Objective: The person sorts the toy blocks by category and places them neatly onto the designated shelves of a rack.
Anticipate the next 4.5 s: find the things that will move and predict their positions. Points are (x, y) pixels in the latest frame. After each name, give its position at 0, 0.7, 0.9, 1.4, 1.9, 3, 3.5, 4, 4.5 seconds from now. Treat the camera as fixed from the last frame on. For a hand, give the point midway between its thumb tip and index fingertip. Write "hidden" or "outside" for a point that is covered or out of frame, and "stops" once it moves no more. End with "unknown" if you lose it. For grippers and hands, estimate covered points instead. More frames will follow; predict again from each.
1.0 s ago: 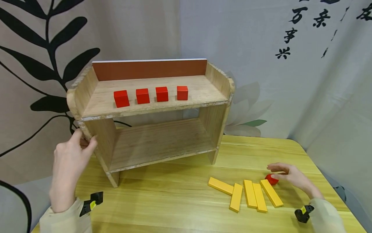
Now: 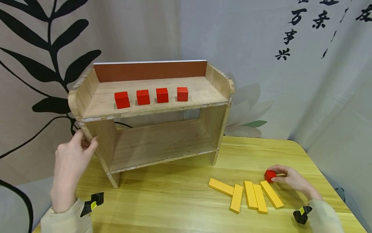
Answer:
red cube block: (270, 176) (252, 154) (246, 149) (237, 137) (228, 119) (207, 94) (203, 94) (200, 93) (200, 93)
right hand: (265, 173) (247, 153) (242, 148) (233, 137) (224, 120) (204, 94) (199, 92) (196, 92) (200, 91)

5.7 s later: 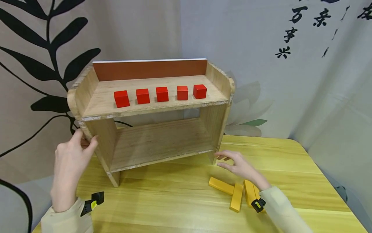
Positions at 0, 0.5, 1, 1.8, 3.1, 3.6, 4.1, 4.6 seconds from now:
long yellow block: (221, 186) (221, 186) (221, 185) (216, 184) (182, 163) (171, 158) (162, 155) (154, 154)
right hand: (212, 159) (217, 180) (218, 185) (214, 183) (182, 166) (171, 161) (161, 158) (152, 157)

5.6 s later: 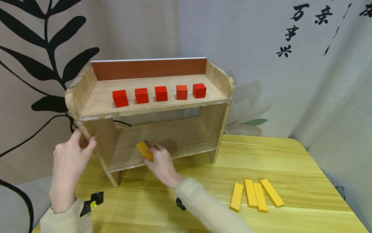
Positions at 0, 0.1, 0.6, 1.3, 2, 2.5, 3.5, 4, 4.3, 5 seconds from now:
long yellow block: (145, 151) (144, 153) (142, 154) (138, 149) stops
right hand: (142, 155) (141, 157) (147, 163) (133, 165) (131, 165) (133, 163) (186, 165) (215, 172) (226, 179) (232, 189)

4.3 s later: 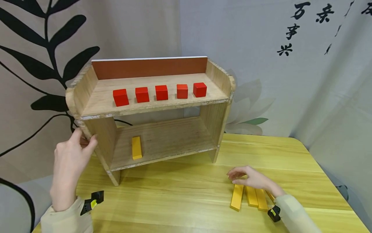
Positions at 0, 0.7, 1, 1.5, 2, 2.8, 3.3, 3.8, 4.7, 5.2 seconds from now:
long yellow block: (237, 196) (235, 194) (232, 189) (227, 185) (214, 175) (193, 162) (179, 158) (166, 153) (158, 152) (156, 152)
right hand: (226, 178) (232, 188) (230, 188) (227, 184) (215, 176) (195, 163) (181, 160) (168, 157) (156, 157) (157, 163)

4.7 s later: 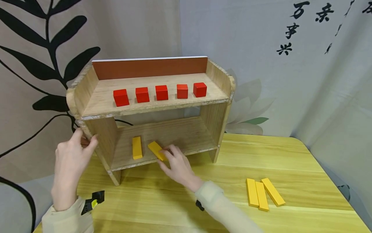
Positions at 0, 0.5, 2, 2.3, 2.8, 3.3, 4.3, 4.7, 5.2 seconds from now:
long yellow block: (158, 151) (156, 151) (152, 145) stops
long yellow block: (252, 192) (252, 192) (252, 192) (252, 192) (252, 192) (252, 192) (252, 193) (244, 187) (243, 186)
right hand: (156, 157) (158, 163) (148, 161) (154, 161) (182, 162) (213, 161) (244, 182) stops

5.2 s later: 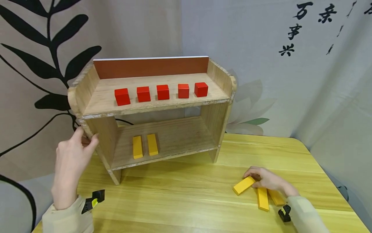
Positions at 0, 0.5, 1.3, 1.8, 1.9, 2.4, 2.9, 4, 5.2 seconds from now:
long yellow block: (244, 185) (239, 182) (236, 177) (232, 171) (230, 170) (216, 165) (202, 158) (185, 152) (175, 147)
right hand: (243, 182) (240, 180) (237, 176) (234, 172) (232, 171) (219, 166) (205, 160) (187, 155) (175, 153)

